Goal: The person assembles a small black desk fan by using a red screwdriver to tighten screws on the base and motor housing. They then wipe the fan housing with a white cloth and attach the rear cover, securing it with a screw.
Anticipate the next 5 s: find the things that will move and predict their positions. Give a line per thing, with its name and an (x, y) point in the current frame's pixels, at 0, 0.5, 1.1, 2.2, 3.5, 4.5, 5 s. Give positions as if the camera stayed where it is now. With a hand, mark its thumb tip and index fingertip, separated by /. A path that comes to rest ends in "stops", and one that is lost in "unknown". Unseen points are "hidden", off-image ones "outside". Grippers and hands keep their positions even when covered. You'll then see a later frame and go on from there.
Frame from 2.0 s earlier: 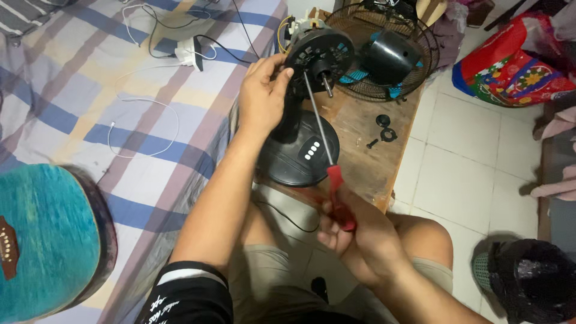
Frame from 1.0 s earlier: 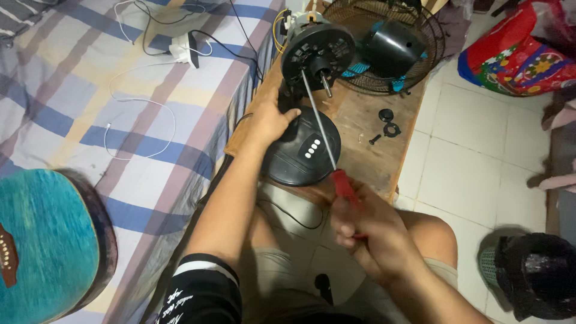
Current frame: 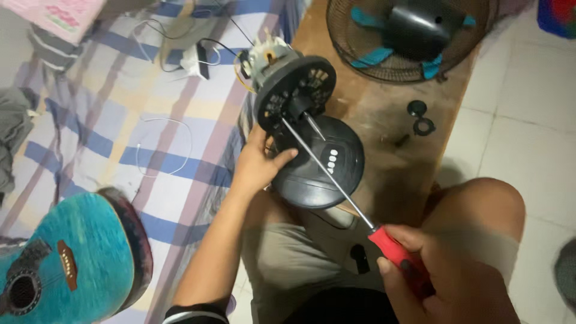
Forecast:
red-handled screwdriver: (367, 222) (357, 247) (359, 251) (383, 230) (383, 230) (393, 222) (391, 220)
black desk fan body with motor: (299, 135) (300, 150) (300, 151) (302, 156) stops
left hand: (294, 149)/(270, 116) (267, 143)/(258, 131) (270, 144)/(262, 133) (277, 111)/(267, 105) (277, 115)/(266, 108) (276, 111)/(265, 104) (276, 110)/(265, 104)
right hand: (386, 268)/(394, 228) (377, 276)/(379, 257) (372, 296)/(378, 259) (402, 282)/(402, 250) (401, 280)/(399, 252) (403, 263)/(423, 238) (411, 258)/(411, 236)

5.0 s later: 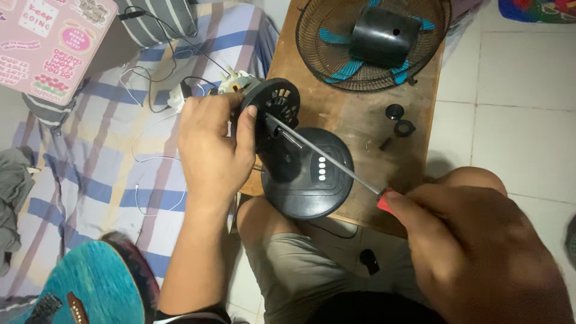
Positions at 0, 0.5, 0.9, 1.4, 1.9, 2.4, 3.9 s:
red-handled screwdriver: (373, 189) (374, 191) (380, 186) (366, 185) (370, 180) (372, 172) (367, 192)
black desk fan body with motor: (283, 150) (284, 151) (278, 155) (267, 162) (271, 158) (270, 159) (281, 160)
left hand: (251, 109)/(241, 105) (254, 109)/(243, 108) (251, 110)/(244, 105) (253, 106)/(241, 99) (249, 103)/(240, 95) (250, 102)/(244, 95) (271, 94)/(261, 86)
right hand: (399, 221)/(393, 200) (386, 226)/(397, 200) (395, 221)/(405, 190) (392, 218)/(396, 190) (388, 216)/(400, 189) (404, 192)/(398, 164) (387, 229)/(384, 201)

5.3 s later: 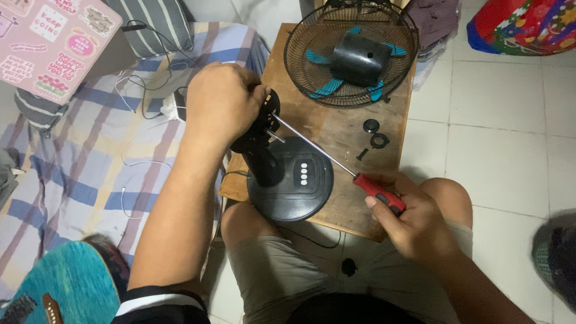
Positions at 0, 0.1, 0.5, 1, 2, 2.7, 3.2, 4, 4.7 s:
red-handled screwdriver: (352, 174) (352, 174) (348, 171) (355, 161) (357, 160) (345, 180) (342, 177) (341, 175) (357, 173)
black desk fan body with motor: (265, 155) (265, 154) (266, 155) (265, 155) (266, 156) (269, 146) (270, 150) (269, 148) (273, 146)
left hand: (261, 89)/(256, 84) (261, 91)/(255, 85) (266, 91)/(257, 87) (264, 89)/(258, 90) (264, 88)/(256, 88) (264, 142)/(244, 136) (260, 131)/(255, 138) (260, 132)/(253, 137) (267, 134)/(258, 128)
right hand: (372, 203)/(372, 180) (372, 203)/(371, 177) (369, 205)/(368, 178) (377, 191)/(377, 165) (380, 187)/(380, 167) (363, 207)/(367, 185) (355, 201)/(361, 183) (354, 195)/(359, 175) (377, 180)/(367, 175)

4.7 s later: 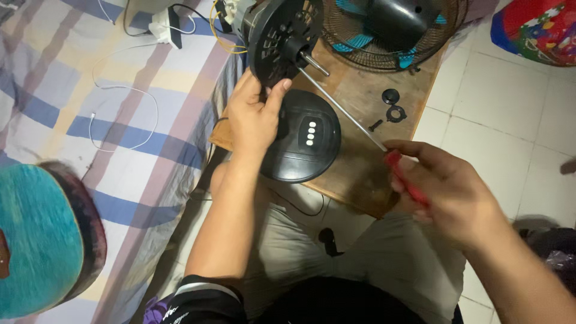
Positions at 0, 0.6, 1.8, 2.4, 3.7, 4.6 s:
red-handled screwdriver: (382, 148) (374, 143) (379, 145) (379, 142) (465, 199) (457, 198)
left hand: (288, 81)/(278, 71) (290, 86)/(281, 74) (292, 91)/(283, 78) (289, 90)/(281, 76) (301, 142)/(289, 129) (373, 134)/(369, 119)
right hand: (405, 160)/(390, 152) (398, 179)/(389, 151) (399, 173)/(391, 156) (398, 168)/(391, 150) (464, 215)/(467, 202) (450, 218)/(454, 211)

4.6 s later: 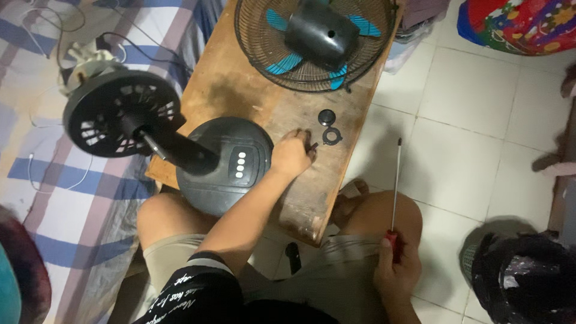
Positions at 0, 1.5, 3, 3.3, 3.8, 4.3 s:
red-handled screwdriver: (394, 218) (399, 219) (307, 170) (306, 163) (292, 170) (301, 160)
black plastic rear motor cover: (321, 34) (328, 36) (245, 223) (238, 225) (246, 217) (298, 185)
left hand: (313, 153)/(308, 137) (366, 51)/(374, 36) (227, 224)/(204, 192) (219, 225)/(198, 195) (228, 213)/(209, 185) (298, 208)/(270, 130)
right hand: (387, 240)/(392, 231) (386, 225)/(391, 214) (311, 188)/(314, 176) (311, 181)/(314, 165) (301, 185)/(318, 167) (316, 218)/(320, 139)

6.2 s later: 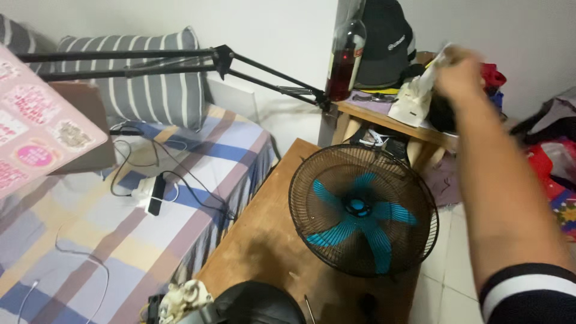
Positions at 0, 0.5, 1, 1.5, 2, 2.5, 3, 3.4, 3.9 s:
black plastic rear motor cover: hidden (345, 305) outside outside outside outside outside outside outside
white cloth: (438, 65) outside outside outside outside outside outside outside outside
left hand: (296, 308)/(305, 310) (300, 322)/(305, 322) outside outside outside outside outside outside outside
right hand: (436, 64)/(443, 52) (514, 158)/(529, 132) outside outside outside outside outside outside outside

